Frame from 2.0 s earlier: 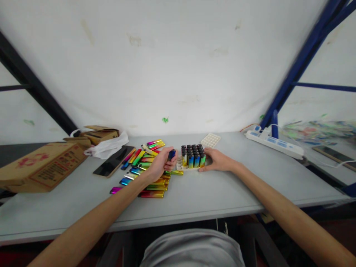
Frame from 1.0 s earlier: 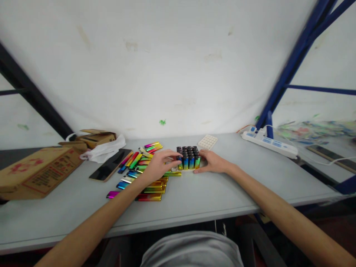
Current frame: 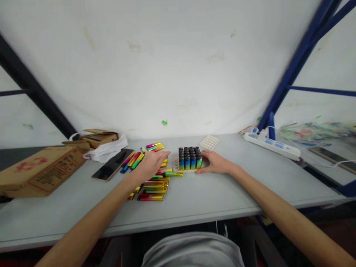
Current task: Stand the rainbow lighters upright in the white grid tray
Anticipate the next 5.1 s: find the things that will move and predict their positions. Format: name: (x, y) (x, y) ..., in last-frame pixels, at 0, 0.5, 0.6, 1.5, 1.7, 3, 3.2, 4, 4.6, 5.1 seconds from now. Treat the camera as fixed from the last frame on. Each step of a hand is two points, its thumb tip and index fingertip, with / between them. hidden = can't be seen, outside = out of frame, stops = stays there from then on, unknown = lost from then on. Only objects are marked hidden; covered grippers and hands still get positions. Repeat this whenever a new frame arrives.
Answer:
green rainbow lighter: (174, 174) (176, 174) (175, 174) (164, 152) (163, 154) (176, 156) stops
silver-gold lighter: hidden hidden hidden hidden hidden hidden hidden (149, 174) (162, 154) (162, 151)
left hand: (168, 153)/(163, 164) (172, 178)/(173, 175) (173, 177)/(173, 175) (167, 143)/(168, 156) (168, 148)/(164, 159) (179, 156)/(180, 154) (178, 157)/(179, 155) (154, 188)/(156, 179) (164, 157)/(164, 156) (167, 146)/(166, 153)

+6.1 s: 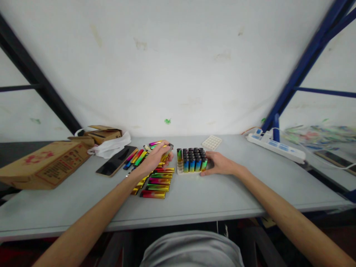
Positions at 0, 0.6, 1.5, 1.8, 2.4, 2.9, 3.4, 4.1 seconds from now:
silver-gold lighter: (167, 151) (180, 157) stops
magenta rainbow lighter: (154, 143) (154, 143) (156, 144) (157, 141) (164, 147) (163, 149) (165, 148) (177, 158)
left hand: (173, 147)/(172, 150) (180, 158)/(180, 156) (159, 146)/(162, 145) (161, 143)/(162, 140) (170, 140)/(171, 148) (170, 147)/(165, 157) (173, 147)/(169, 153) (178, 153)/(181, 153)

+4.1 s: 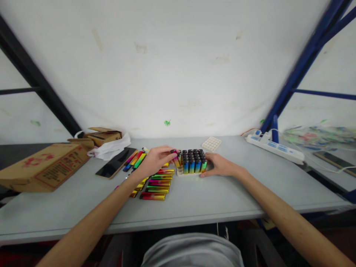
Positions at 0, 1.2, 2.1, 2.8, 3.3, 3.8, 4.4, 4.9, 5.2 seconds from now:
green rainbow lighter: (140, 160) (139, 160) (141, 159) (159, 151) (164, 151) (165, 153) (176, 158) (180, 163) (180, 164)
left hand: (178, 155)/(180, 155) (144, 149)/(143, 149) (148, 158)/(142, 161) (168, 145)/(165, 155) (172, 149)/(163, 159) (175, 151)/(168, 160) (179, 156)/(179, 156) (182, 166)/(180, 159) (163, 149)/(164, 150)

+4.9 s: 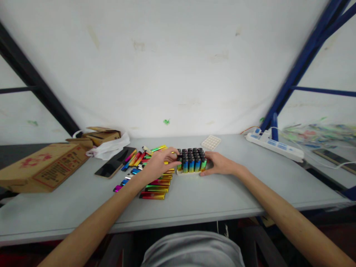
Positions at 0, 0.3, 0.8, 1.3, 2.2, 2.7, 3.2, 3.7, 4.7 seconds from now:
red rainbow lighter: (169, 153) (169, 153) (169, 153) (168, 153) (165, 149) (164, 152) (164, 151) (169, 153) (180, 166)
left hand: (182, 165)/(179, 158) (163, 148)/(163, 149) (160, 150)/(161, 149) (166, 151)/(166, 151) (171, 145)/(169, 148) (171, 149)/(163, 158) (174, 149)/(168, 152) (173, 148)/(178, 151) (181, 169)/(182, 163)

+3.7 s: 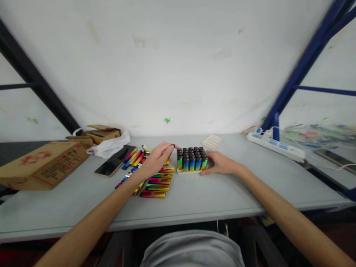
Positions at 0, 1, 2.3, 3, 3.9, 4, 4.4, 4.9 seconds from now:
red rainbow lighter: (170, 151) (180, 165) (182, 141) stops
white grid tray with lighters: (192, 168) (192, 169) (191, 145) stops
white grid tray: (212, 141) (212, 141) (218, 141) (214, 159) (191, 160) stops
silver-gold lighter: hidden hidden hidden hidden (156, 152) (157, 149) (161, 148) (167, 150)
left hand: (174, 147)/(178, 150) (181, 168)/(182, 162) (179, 163)/(179, 163) (164, 151)/(165, 150) (159, 154)/(159, 155) (160, 151)/(159, 149) (172, 149)/(170, 148) (172, 145)/(167, 155)
right hand: (202, 176)/(198, 161) (202, 176)/(198, 161) (197, 151)/(199, 140) (223, 170)/(214, 152) (197, 171)/(192, 151) (196, 170)/(192, 152) (197, 170)/(193, 150) (196, 170)/(194, 148)

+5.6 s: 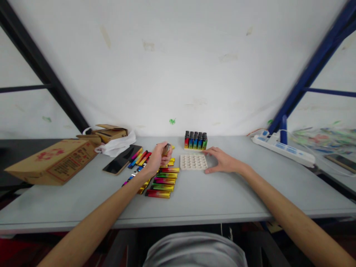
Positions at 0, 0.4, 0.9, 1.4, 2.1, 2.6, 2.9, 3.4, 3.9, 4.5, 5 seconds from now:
silver-gold lighter: (166, 151) (185, 153) (199, 149) (201, 152) (201, 152) (201, 152) (201, 152) (201, 152) (201, 152) (201, 152) hidden
red rainbow lighter: hidden hidden (168, 150) (168, 150) (168, 150) (167, 143) (177, 143) (177, 150) (176, 150) (186, 154) (201, 153)
left hand: (169, 142)/(168, 154) (189, 150)/(188, 151) (203, 149)/(202, 147) (205, 151)/(203, 150) (164, 145)/(163, 146) (170, 146)/(167, 144) (180, 142)/(177, 143) (184, 142)/(177, 154) (185, 147)/(179, 156) (195, 151)/(194, 157) (206, 151)/(206, 150)
right hand: (206, 174)/(201, 154) (204, 173)/(202, 157) (204, 173)/(201, 158) (203, 172)/(201, 158) (203, 172)/(202, 160) (203, 172)/(204, 162) (204, 173)/(203, 161) (204, 172)/(202, 160) (204, 172)/(202, 159) (203, 172)/(202, 159) (203, 171)/(200, 157)

